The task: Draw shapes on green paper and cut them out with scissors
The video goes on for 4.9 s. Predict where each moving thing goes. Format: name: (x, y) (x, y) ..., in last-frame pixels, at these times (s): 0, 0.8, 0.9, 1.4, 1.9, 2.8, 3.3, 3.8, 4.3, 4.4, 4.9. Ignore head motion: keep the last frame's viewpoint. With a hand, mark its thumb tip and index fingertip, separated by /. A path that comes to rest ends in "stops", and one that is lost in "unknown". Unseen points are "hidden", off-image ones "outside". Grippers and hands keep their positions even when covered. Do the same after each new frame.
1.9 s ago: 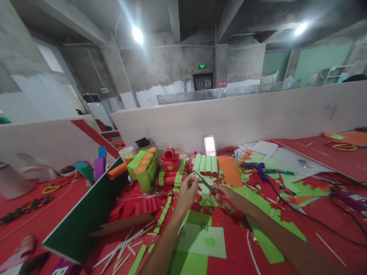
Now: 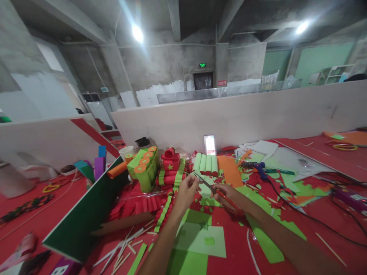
red-handled scissors: (215, 191) (215, 191) (215, 191) (214, 191) (221, 184) (222, 183) (217, 186) (213, 190) stops
small green paper cutout: (198, 180) (198, 179) (198, 179) (198, 179) (205, 184) (211, 189) (201, 181) stops
left hand: (200, 179)/(199, 184) (201, 180)/(199, 185) (201, 181)/(200, 184) (201, 181)/(199, 186) (206, 185)/(204, 190) (214, 192)/(211, 194) (203, 181)/(202, 185) (200, 180)/(197, 182) (202, 181)/(200, 185) stops
right hand: (213, 195)/(213, 197) (212, 195)/(211, 198) (213, 194)/(210, 198) (211, 195)/(210, 197) (214, 185)/(214, 185) (213, 191)/(215, 181) (213, 187)/(210, 187) (210, 201)/(209, 196) stops

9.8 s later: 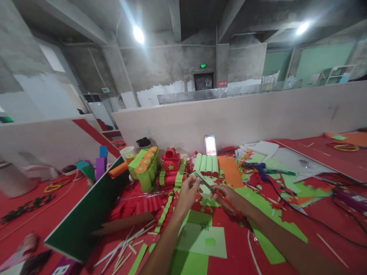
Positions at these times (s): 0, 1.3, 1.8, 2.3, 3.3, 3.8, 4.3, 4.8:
red-handled scissors: (215, 191) (214, 191) (214, 192) (226, 192) (237, 192) (244, 195) (243, 196) (250, 202)
small green paper cutout: (200, 180) (199, 179) (199, 180) (200, 180) (208, 198) hidden hidden hidden
blue-gray pen: hidden hidden hidden hidden hidden hidden (194, 210) (194, 195)
left hand: (201, 179)/(200, 184) (202, 180)/(203, 185) (202, 180)/(202, 185) (203, 182)/(202, 188) (210, 198)/(209, 202) (202, 219)/(200, 225) (197, 216)/(190, 223) (196, 200)/(188, 214)

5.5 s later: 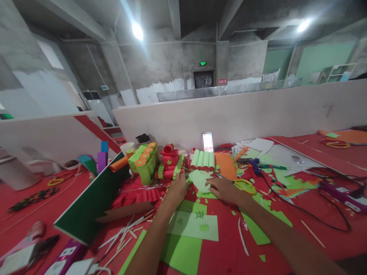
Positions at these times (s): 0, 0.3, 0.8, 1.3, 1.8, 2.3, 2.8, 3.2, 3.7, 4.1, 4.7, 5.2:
light green paper rectangle: (201, 181) (202, 183) (214, 185) (208, 188) stops
blue-gray pen: (186, 176) (188, 176) (192, 176) (201, 176) (213, 176) (219, 176) (220, 179) (219, 180) stops
left hand: (184, 184)/(186, 179) (189, 179)/(188, 176) (192, 180)/(193, 177) unknown
right hand: (211, 190)/(206, 188) (218, 190)/(211, 189) (229, 176)/(225, 174) (226, 176)/(224, 173) (217, 168)/(217, 172) (216, 173)/(217, 175) (210, 181)/(209, 181) (210, 183)/(210, 183) (211, 185)/(212, 186) stops

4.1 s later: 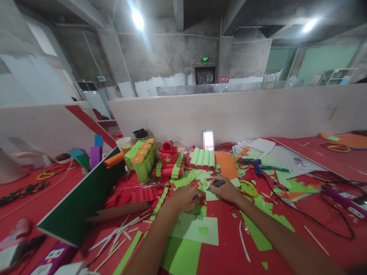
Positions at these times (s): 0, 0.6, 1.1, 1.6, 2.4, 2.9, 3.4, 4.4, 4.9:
blue-gray pen: (218, 183) (219, 183) (219, 182) (218, 183) (220, 182) (223, 177) (220, 175) (212, 184) (212, 181)
right hand: (211, 188)/(212, 189) (212, 188)/(214, 190) (213, 186)/(214, 188) (212, 188)/(213, 190) (213, 187)/(214, 189) (214, 179)/(216, 181) (219, 173)/(219, 176) (211, 186)/(211, 184) (213, 182)/(211, 182)

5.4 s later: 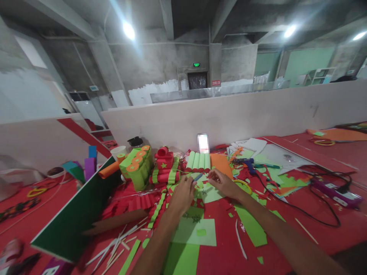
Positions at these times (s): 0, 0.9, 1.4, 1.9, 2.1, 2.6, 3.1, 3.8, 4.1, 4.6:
red-handled scissors: hidden hidden (230, 186) (226, 177) (222, 170) (218, 173) (224, 168) (213, 187) (213, 180) (211, 186)
light green paper rectangle: (212, 194) (212, 195) (193, 168) (183, 166) (175, 168) (182, 172) (194, 175) (188, 210) (183, 212) (179, 199)
blue-gray pen: (197, 178) (187, 186) hidden hidden hidden hidden hidden hidden hidden hidden
left hand: (195, 183)/(195, 186) (197, 196)/(201, 197) (194, 182)/(189, 180) (193, 178)/(189, 177) (192, 177)/(188, 175) (197, 178)/(196, 179) (189, 176)/(198, 174) (206, 195)/(204, 185) (202, 186)/(201, 183) (192, 177)/(192, 173)
right hand: (209, 182)/(208, 179) (210, 183)/(208, 182) (233, 193)/(228, 184) (231, 183)/(226, 176) (225, 178)/(223, 170) (208, 179)/(209, 170) (214, 175)/(216, 168) (207, 192)/(202, 181) (205, 188)/(203, 178) (207, 190)/(204, 188)

